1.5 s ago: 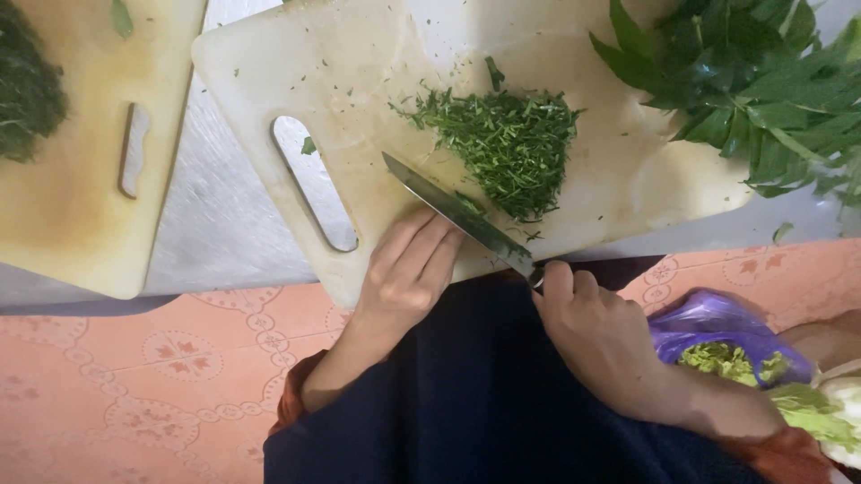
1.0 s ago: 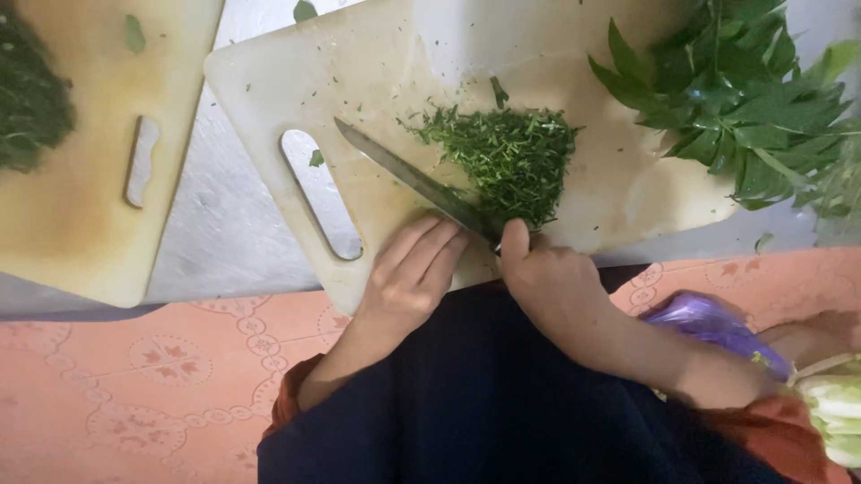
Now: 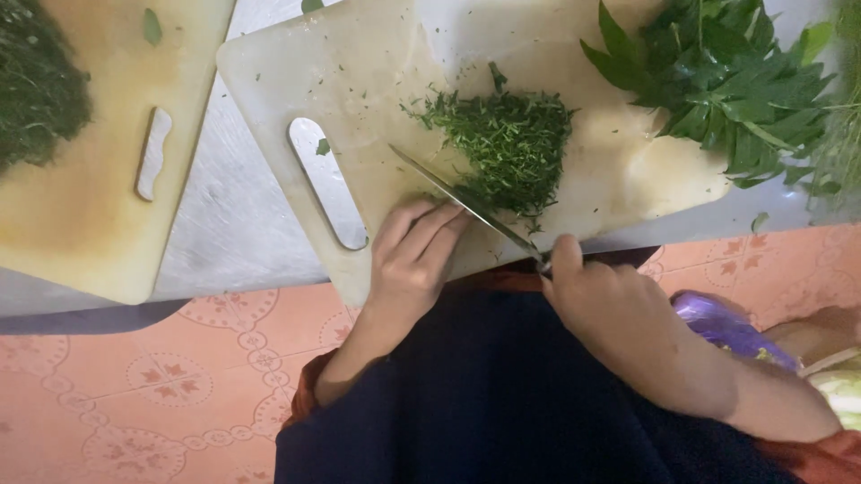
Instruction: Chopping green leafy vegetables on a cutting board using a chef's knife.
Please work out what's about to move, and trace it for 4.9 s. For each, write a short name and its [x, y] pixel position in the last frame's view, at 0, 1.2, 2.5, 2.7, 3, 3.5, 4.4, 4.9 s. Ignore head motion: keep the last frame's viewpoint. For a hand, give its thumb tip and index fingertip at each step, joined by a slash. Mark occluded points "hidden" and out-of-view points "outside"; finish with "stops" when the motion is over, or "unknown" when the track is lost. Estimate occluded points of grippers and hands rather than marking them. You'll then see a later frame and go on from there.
chef's knife with black handle: [474, 211] [482, 227] [417, 187] [402, 172] [458, 202] [438, 189] [456, 205] [478, 210]
small bunch of green leaves: [461, 202] [466, 211] [454, 219] [451, 213] [455, 218] [449, 216] stops
left hand: [467, 213]/[467, 218] [470, 222]/[465, 221] [464, 226]/[463, 230] [461, 223]/[464, 224] [461, 224]/[462, 231] [461, 225]/[456, 233] stops
right hand: [535, 282]/[577, 274] [550, 301]/[582, 297] [515, 240]/[521, 240] [507, 223]/[514, 212] [522, 262]/[552, 254] [493, 251]/[537, 237] [514, 266]/[552, 253] [535, 274]/[571, 260]

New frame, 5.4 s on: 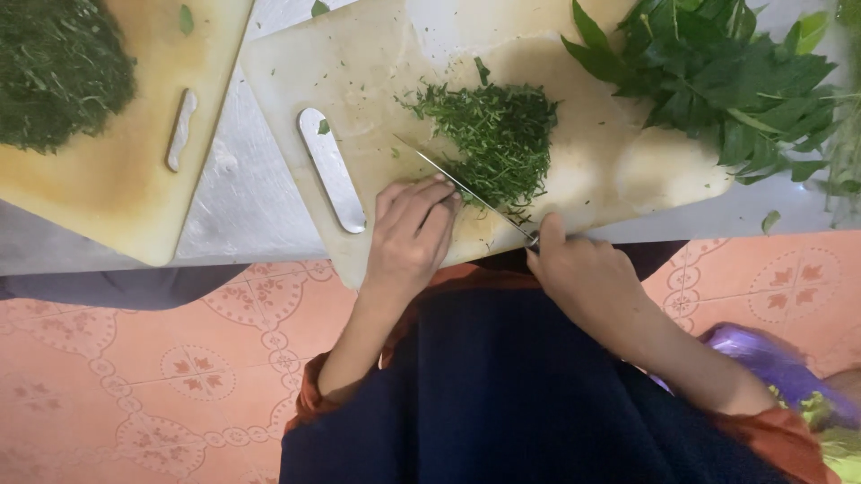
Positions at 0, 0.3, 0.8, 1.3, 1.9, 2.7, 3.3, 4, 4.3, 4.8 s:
chef's knife with black handle: [471, 194] [476, 173] [476, 180] [477, 179] [480, 176] [477, 196] [488, 200] [462, 180] stops
left hand: [459, 194]/[455, 207] [467, 200]/[463, 202] [494, 204]/[466, 199] [454, 195]/[460, 199] [452, 192]/[453, 187] [451, 185]/[447, 181] [429, 179]/[441, 180] [432, 178]/[446, 185] [442, 180]/[450, 189] [443, 185]/[447, 191]
right hand: [519, 251]/[557, 241] [519, 240]/[560, 218] [519, 241]/[554, 217] [519, 242]/[557, 233] [524, 242]/[560, 226] [538, 253]/[565, 256] [558, 249]/[586, 262] [523, 237]/[548, 232] [516, 245]/[558, 236] [522, 235]/[551, 231]

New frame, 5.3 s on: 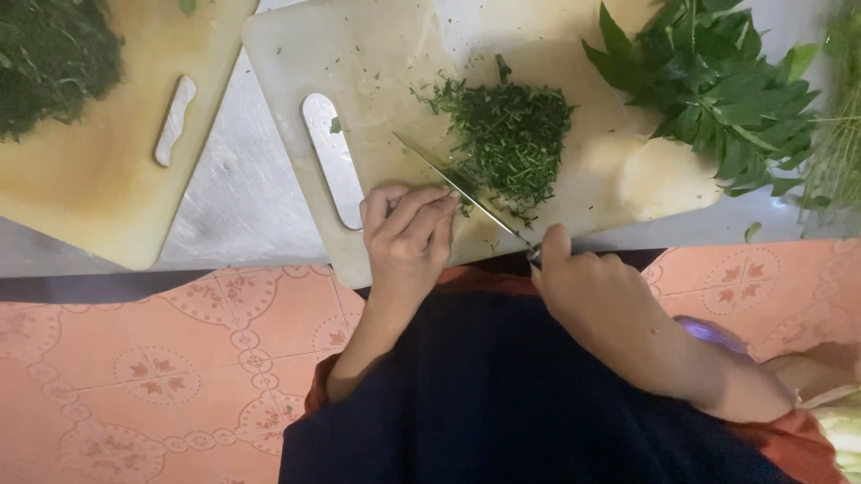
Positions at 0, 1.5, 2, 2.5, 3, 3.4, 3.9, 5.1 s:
chef's knife with black handle: [471, 198] [451, 177] [426, 161] [416, 152] [489, 171] [514, 168] [478, 196] [470, 197]
right hand: [521, 271]/[567, 252] [505, 247]/[547, 238] [490, 226]/[523, 213] [493, 217]/[517, 207] [525, 243]/[566, 231] [554, 260]/[587, 252] [523, 271]/[550, 260] [522, 267]/[555, 269]

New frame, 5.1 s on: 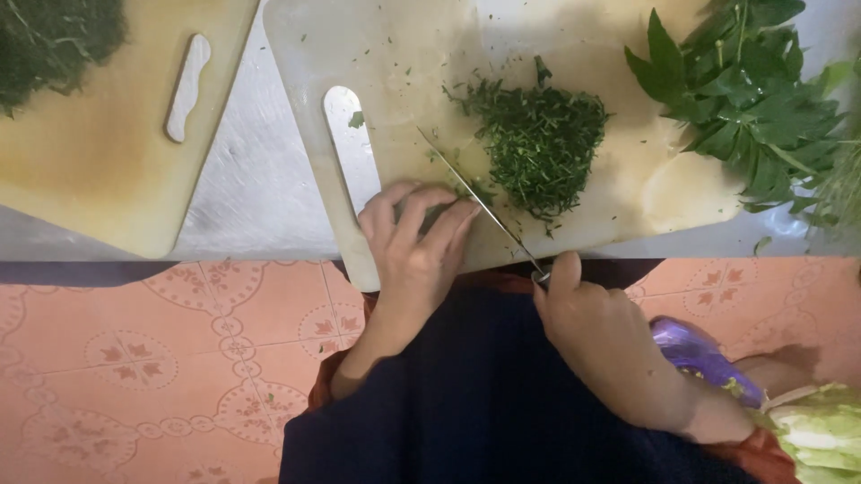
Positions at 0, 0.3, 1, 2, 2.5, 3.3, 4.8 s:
chef's knife with black handle: [486, 208] [461, 171] [449, 160] [474, 166] [471, 203] [450, 164] [458, 194]
left hand: [475, 203]/[471, 211] [471, 203]/[470, 211] [472, 202]/[468, 208] [476, 205]/[458, 211] [454, 217]/[452, 213] [457, 222]/[457, 219] [455, 218]/[454, 223]
right hand: [534, 282]/[567, 287] [509, 247]/[546, 236] [496, 237]/[531, 232] [521, 240]/[559, 231] [514, 288]/[550, 278] [491, 248]/[528, 241] [496, 274]/[543, 263]

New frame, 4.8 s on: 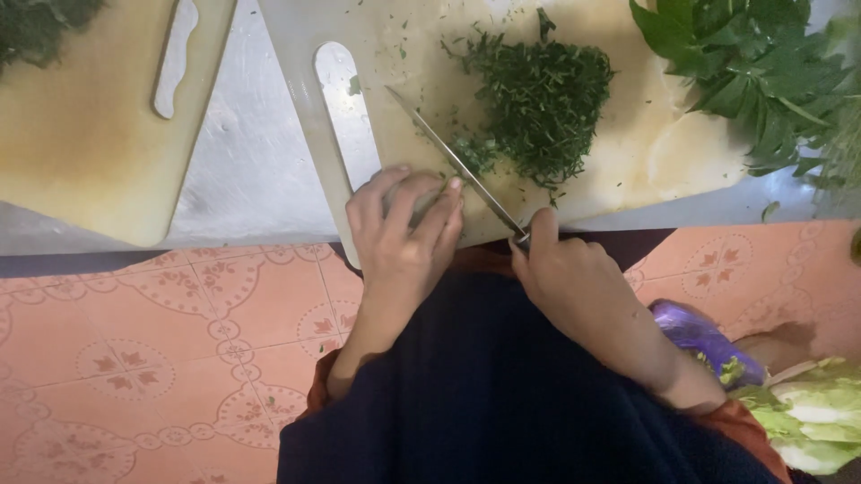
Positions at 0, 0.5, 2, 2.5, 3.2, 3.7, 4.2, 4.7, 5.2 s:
chef's knife with black handle: [460, 167] [475, 123] [480, 158] [466, 166] [471, 171] [447, 143] [424, 128] [434, 132] [437, 132]
small bunch of green leaves: [464, 159] [449, 194] [472, 189] [459, 174] stops
left hand: [459, 188]/[459, 192] [453, 193]/[453, 191] [446, 192]/[445, 155] [471, 201]/[451, 156] [415, 187]/[434, 172] [424, 191]/[427, 193] [418, 191]/[418, 189] [402, 191]/[415, 190] [405, 188]/[416, 191]
right hand: [501, 249]/[548, 238] [511, 212]/[549, 194] [521, 243]/[547, 220] [521, 250]/[546, 226] [525, 253]/[560, 242] [493, 225]/[534, 215] [471, 213]/[504, 207] [492, 212]/[529, 201] [496, 214]/[531, 201]

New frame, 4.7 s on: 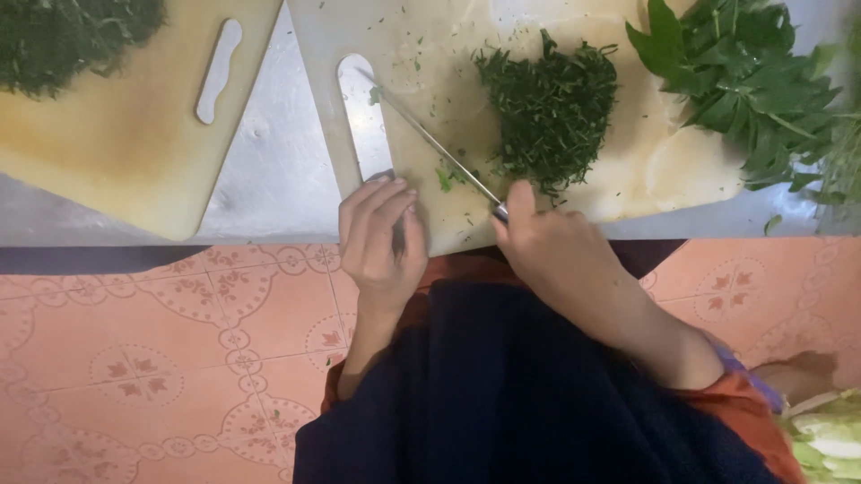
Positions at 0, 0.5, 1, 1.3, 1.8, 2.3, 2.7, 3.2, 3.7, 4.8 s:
chef's knife with black handle: [436, 144] [439, 144] [419, 122] [415, 122] [418, 130] [444, 131] [429, 129] [470, 139] [455, 127] [505, 117]
small bunch of green leaves: [451, 177] [451, 177] [451, 177] [451, 177] [451, 177] [451, 177] [451, 177] [451, 177] [451, 177] [513, 165]
left hand: [405, 195]/[417, 195] [408, 193]/[418, 196] [403, 188]/[402, 192] [395, 191]/[395, 192] [389, 196]/[399, 196] [389, 195]/[401, 193] [391, 196]/[400, 193] [391, 195]/[402, 192] [425, 199]/[416, 210] [393, 203]/[385, 211]
right hand: [490, 220]/[526, 210] [494, 223]/[528, 211] [463, 206]/[498, 195] [464, 209]/[502, 195] [469, 215]/[504, 197] [487, 216]/[522, 206] [477, 211]/[509, 204] [519, 224]/[559, 209] [504, 214]/[536, 204] [528, 213]/[570, 201]

